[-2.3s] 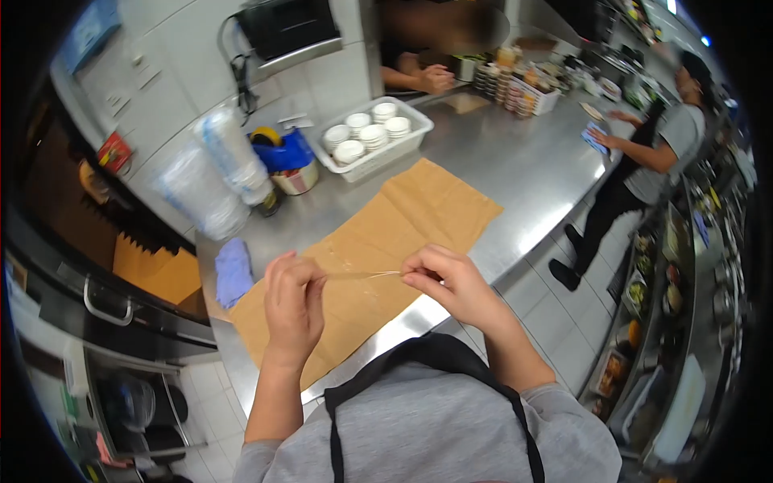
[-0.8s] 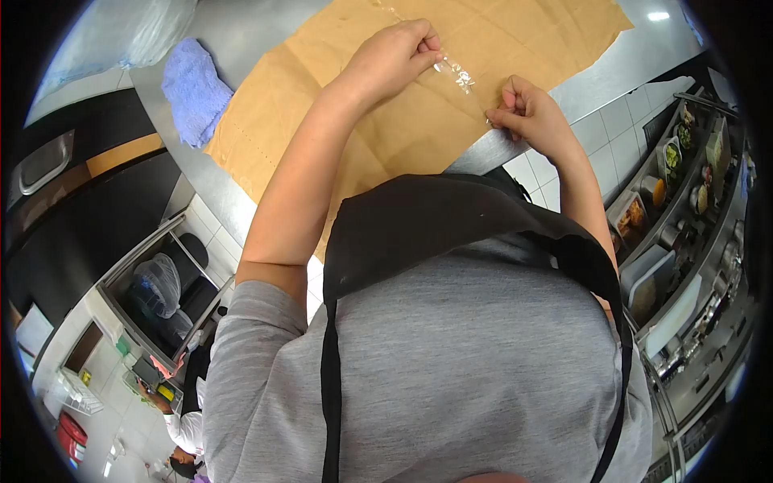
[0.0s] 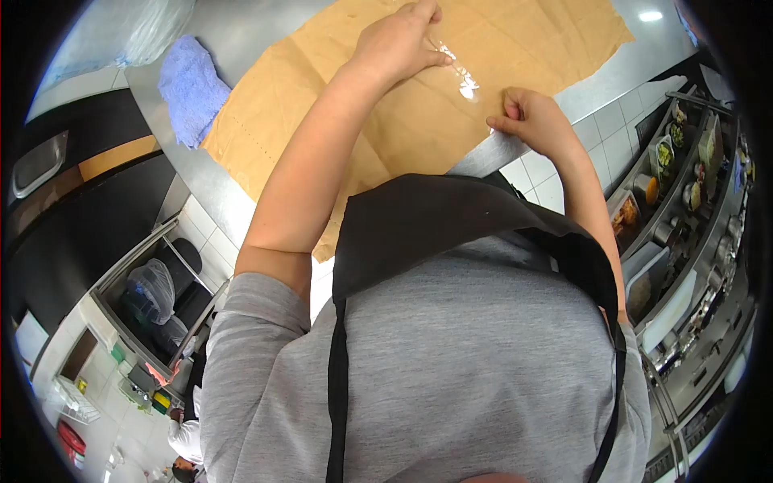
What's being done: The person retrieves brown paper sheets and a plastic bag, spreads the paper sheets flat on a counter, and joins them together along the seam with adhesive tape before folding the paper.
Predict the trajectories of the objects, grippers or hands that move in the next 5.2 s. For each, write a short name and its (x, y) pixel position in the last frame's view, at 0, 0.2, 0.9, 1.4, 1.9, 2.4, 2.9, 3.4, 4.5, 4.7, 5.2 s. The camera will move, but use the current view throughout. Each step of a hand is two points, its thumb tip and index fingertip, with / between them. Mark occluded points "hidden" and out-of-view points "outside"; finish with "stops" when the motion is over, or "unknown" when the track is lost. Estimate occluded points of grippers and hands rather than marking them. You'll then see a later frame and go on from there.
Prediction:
brown paper sheet: (429, 91) (429, 91) (429, 91) (429, 91) (429, 91) (429, 91) (543, 10) (651, 167) (717, 217) (721, 221) (746, 224)
strip of clear tape: (464, 80) (454, 70) (445, 46) (445, 46) (445, 46) (445, 46) (505, 101) (551, 158) hidden hidden hidden
left hand: (443, 41)/(431, 19) (413, 26)/(402, 2) (406, 36)/(396, 2) outside outside outside (408, 1)/outside (560, 102)/(556, 51) (669, 99)/(666, 59) (719, 164)/(717, 137) (742, 206)/(746, 201)
right hand: (496, 123)/(522, 119) (498, 126)/(521, 121) (454, 86)/(465, 82) (472, 105)/(466, 75) (459, 79)/(459, 50) outside (620, 28)/(636, 20) (675, 188)/(677, 186) (690, 227)/(689, 224) (715, 207)/(713, 207) (743, 220)/(743, 220)

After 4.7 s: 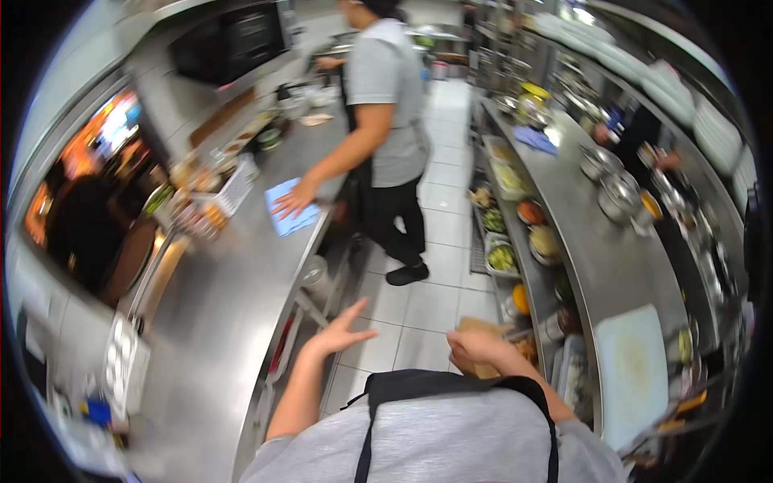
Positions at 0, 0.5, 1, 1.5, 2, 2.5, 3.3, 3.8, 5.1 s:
brown paper sheet: (479, 342) (545, 205) (512, 147) (493, 83) (479, 61) (455, 66) (445, 63) (441, 49) (444, 17)
left hand: (375, 334)/(362, 300) (518, 215)/(516, 195) (511, 183)/(489, 157) (490, 116)/(482, 105) (469, 80)/(470, 79) (435, 99)/(435, 98) (428, 76)/(428, 76) (431, 60)/(431, 58) (439, 22)/(439, 22)
right hand: (454, 347)/(457, 346) (543, 212)/(545, 210) (497, 153)/(498, 153) (501, 93)/(502, 92) (479, 76)/(479, 70) (462, 63)/(464, 62) (438, 31)/(433, 24) (433, 37)/(427, 32) (457, 32)/(456, 31)

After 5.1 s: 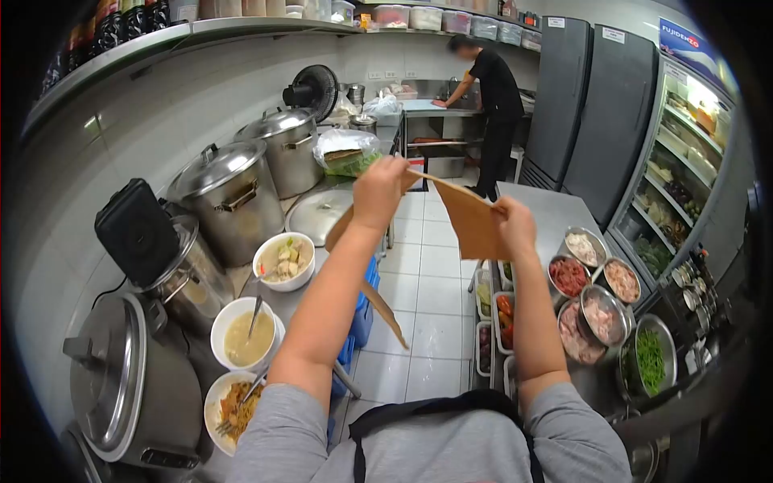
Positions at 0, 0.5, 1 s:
brown paper sheet: (459, 211) (503, 128) (524, 82)

